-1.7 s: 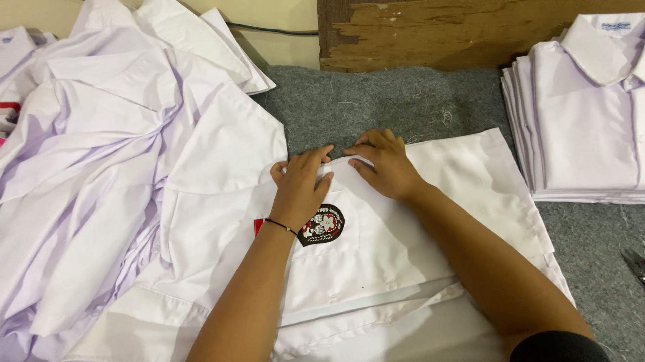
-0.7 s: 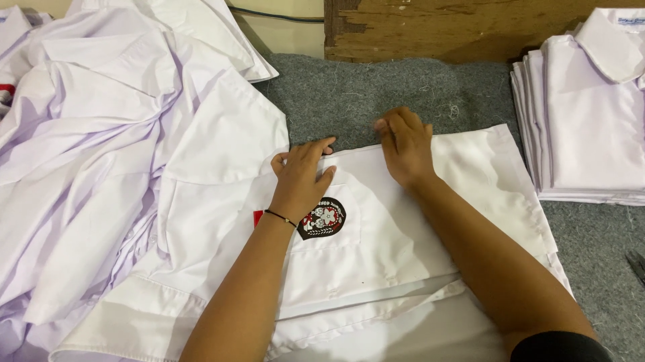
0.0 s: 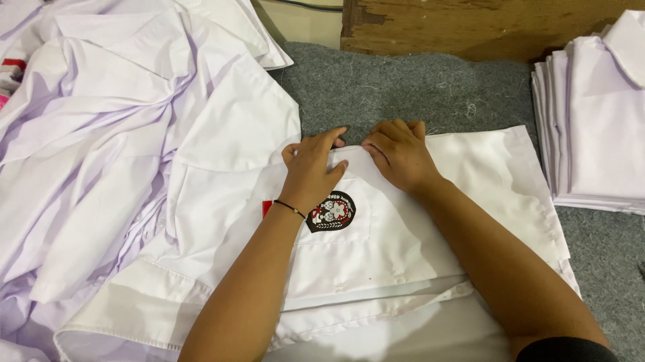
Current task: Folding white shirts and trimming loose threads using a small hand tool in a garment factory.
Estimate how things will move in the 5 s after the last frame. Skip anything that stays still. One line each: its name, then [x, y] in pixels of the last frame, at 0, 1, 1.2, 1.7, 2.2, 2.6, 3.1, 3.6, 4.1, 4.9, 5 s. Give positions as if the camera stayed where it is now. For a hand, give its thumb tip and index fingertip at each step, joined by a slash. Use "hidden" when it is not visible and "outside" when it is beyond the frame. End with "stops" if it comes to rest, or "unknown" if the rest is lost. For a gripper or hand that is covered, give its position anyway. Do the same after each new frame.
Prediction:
left hand: [344, 165]/[344, 132] [344, 165]/[341, 131] [344, 165]/[341, 132] [344, 164]/[341, 132] [344, 166]/[341, 132] [304, 154]/[317, 126] [322, 164]/[325, 139] [325, 154]/[325, 154] [330, 154]/[329, 154] stops
right hand: [368, 147]/[368, 146] [367, 147]/[369, 142] [366, 146]/[369, 144] [370, 146]/[370, 144] [384, 130]/[386, 132] [386, 130]/[387, 126] [372, 145]/[372, 139] [378, 144]/[377, 141] [458, 137]/[450, 127] [448, 133]/[449, 130] [450, 132]/[451, 130]

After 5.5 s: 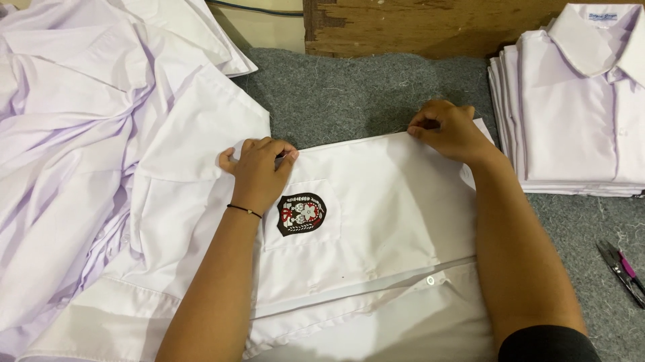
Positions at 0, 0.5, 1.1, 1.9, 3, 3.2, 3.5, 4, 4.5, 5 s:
right hand: [412, 133]/[411, 129] [422, 119]/[420, 121] [419, 118]/[421, 120] [414, 139]/[415, 125] [414, 135]/[410, 132] [416, 133]/[415, 131] [418, 126]/[418, 124] [414, 133]/[415, 128] [416, 129]/[418, 128] [420, 124]/[420, 124]

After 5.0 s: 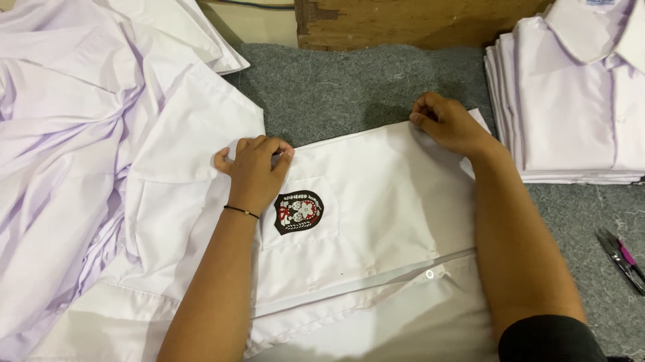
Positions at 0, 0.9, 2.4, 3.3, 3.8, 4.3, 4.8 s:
black and pink thread snips: [624, 259] [624, 259] outside [441, 137] [425, 139] [443, 135] [442, 147]
left hand: [289, 154]/[289, 154] [423, 133]/[417, 129] [409, 153]/[405, 146] [412, 142]/[407, 139] [421, 145]/[408, 149] [422, 147]/[414, 145] [418, 149]/[413, 141]
right hand: [416, 117]/[415, 117] [427, 123]/[427, 127] [644, 243]/[643, 228] [422, 137]/[426, 131] [427, 141]/[428, 133] [433, 134]/[440, 128] [426, 150]/[432, 137]

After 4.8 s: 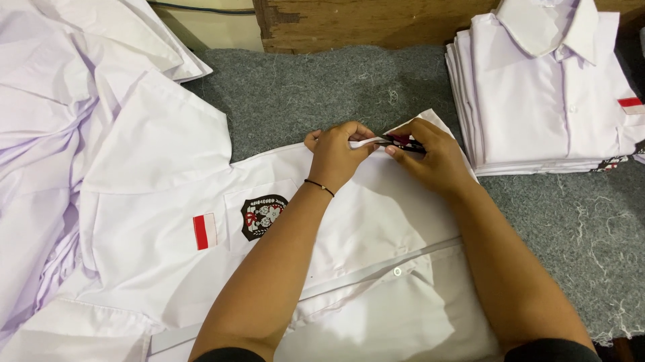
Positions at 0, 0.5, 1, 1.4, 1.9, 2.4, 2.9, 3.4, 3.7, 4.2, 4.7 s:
black and pink thread snips: [401, 144] [400, 143] [399, 143] [399, 143] [399, 143] [399, 142] [406, 137] [426, 120] [428, 113] stops
left hand: [379, 147]/[374, 140] [379, 146]/[372, 140] [380, 147]/[375, 141] [379, 147]/[374, 140] [381, 148]/[375, 140] [380, 147]/[375, 140] [382, 146]/[377, 137] [328, 115]/[339, 97] [361, 136]/[368, 123] [324, 100]/[333, 102] [302, 95]/[308, 92]
right hand: [385, 148]/[391, 135] [388, 144]/[395, 136] [387, 143]/[394, 137] [388, 143]/[394, 137] [389, 142]/[395, 137] [388, 143]/[393, 136] [391, 138]/[398, 129] [421, 114]/[419, 110] [430, 110]/[422, 109] stops

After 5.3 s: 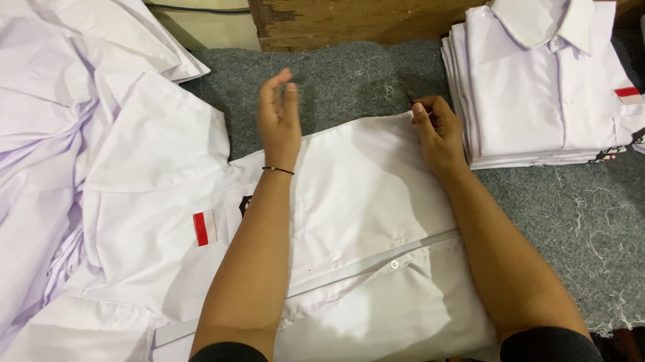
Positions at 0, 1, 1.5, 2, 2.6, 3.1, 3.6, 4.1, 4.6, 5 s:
black and pink thread snips: [417, 108] [413, 119] [413, 121] [412, 122] [411, 123] [416, 125] stops
left hand: [291, 85]/[290, 77] [347, 246]/[346, 236] [348, 242]/[350, 244] [354, 259]/[354, 256] [346, 257]/[356, 262] outside/[631, 225] [610, 260]/[616, 259] [402, 234]/[401, 227] [402, 218]/[403, 232] [634, 234]/[601, 243]
right hand: [419, 102]/[414, 107] [405, 117]/[406, 115] [406, 121]/[406, 120] [405, 121]/[405, 121] [403, 122]/[403, 121] [409, 123]/[409, 122] stops

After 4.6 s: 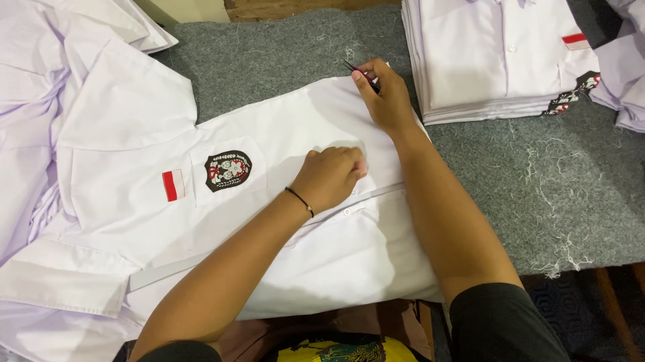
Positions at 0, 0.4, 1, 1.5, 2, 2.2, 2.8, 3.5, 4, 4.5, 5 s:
black and pink thread snips: [365, 77] [366, 76] [375, 60] [375, 59] [373, 58] [374, 58] [385, 56] [401, 51] stops
left hand: [351, 168]/[351, 179] [551, 163]/[528, 176] [363, 137]/[376, 128] [373, 137]/[377, 144] [382, 150]/[383, 151] [377, 145]/[377, 152] [374, 112]/[374, 118] [297, 43]/[307, 39] [368, 49]/[360, 71] [369, 32]/[378, 44] [397, 60]/[382, 68]
right hand: [357, 75]/[360, 78] [357, 75]/[359, 78] [378, 57]/[378, 72] [379, 56]/[377, 69] [378, 56]/[377, 69] [378, 56]/[377, 69] [389, 49]/[387, 63] [413, 40]/[398, 45] [415, 39]/[398, 45] [416, 40]/[399, 47] [414, 41]/[399, 50]

